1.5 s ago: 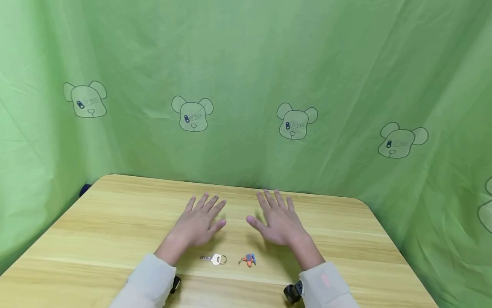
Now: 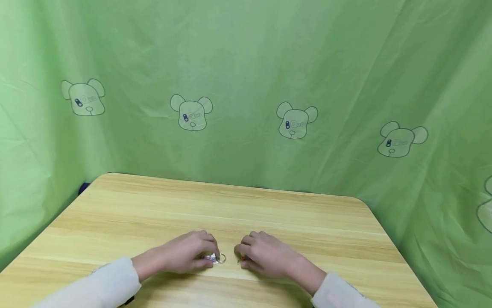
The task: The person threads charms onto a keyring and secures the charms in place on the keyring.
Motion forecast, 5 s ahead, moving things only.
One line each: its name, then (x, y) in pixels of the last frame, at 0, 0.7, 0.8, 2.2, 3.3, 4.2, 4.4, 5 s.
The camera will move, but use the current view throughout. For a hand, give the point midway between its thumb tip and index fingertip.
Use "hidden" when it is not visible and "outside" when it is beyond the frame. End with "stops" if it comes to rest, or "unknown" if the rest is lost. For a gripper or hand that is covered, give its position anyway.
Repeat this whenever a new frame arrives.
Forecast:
silver key with keyring: (214, 258) (214, 255) (216, 255) (221, 242) (228, 216) (235, 219) stops
orange and blue charm: (241, 259) hidden hidden (243, 241) (243, 219) (240, 213) stops
left hand: (228, 260) (231, 258) (232, 258) (229, 238) (237, 208) (249, 206) (248, 205) (247, 202)
right hand: (251, 259) (252, 258) (253, 258) (255, 236) (251, 206) (250, 199) stops

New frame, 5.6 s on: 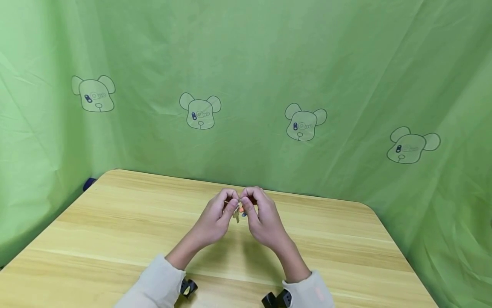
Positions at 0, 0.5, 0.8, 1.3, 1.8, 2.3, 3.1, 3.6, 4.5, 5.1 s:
silver key with keyring: (237, 214) (235, 213) (233, 210) (231, 206) (230, 206) (235, 209) (234, 207) stops

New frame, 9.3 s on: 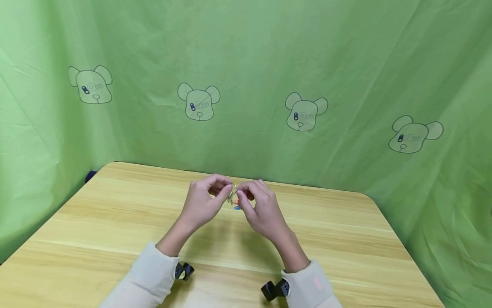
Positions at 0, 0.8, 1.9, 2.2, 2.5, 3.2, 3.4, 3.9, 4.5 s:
silver key with keyring: (231, 198) (232, 201) (229, 199) (228, 199) (228, 199) (227, 204) (227, 214) (228, 230) (232, 233)
orange and blue charm: (237, 204) (239, 203) (238, 204) (237, 204) (237, 204) (242, 216) (243, 225) (242, 241) (246, 244)
left hand: (244, 185) (246, 190) (244, 187) (243, 187) (242, 186) (242, 196) (241, 207) (237, 224) (242, 228)
right hand: (250, 192) (252, 191) (250, 192) (249, 192) (249, 193) (248, 204) (249, 214) (250, 231) (255, 234)

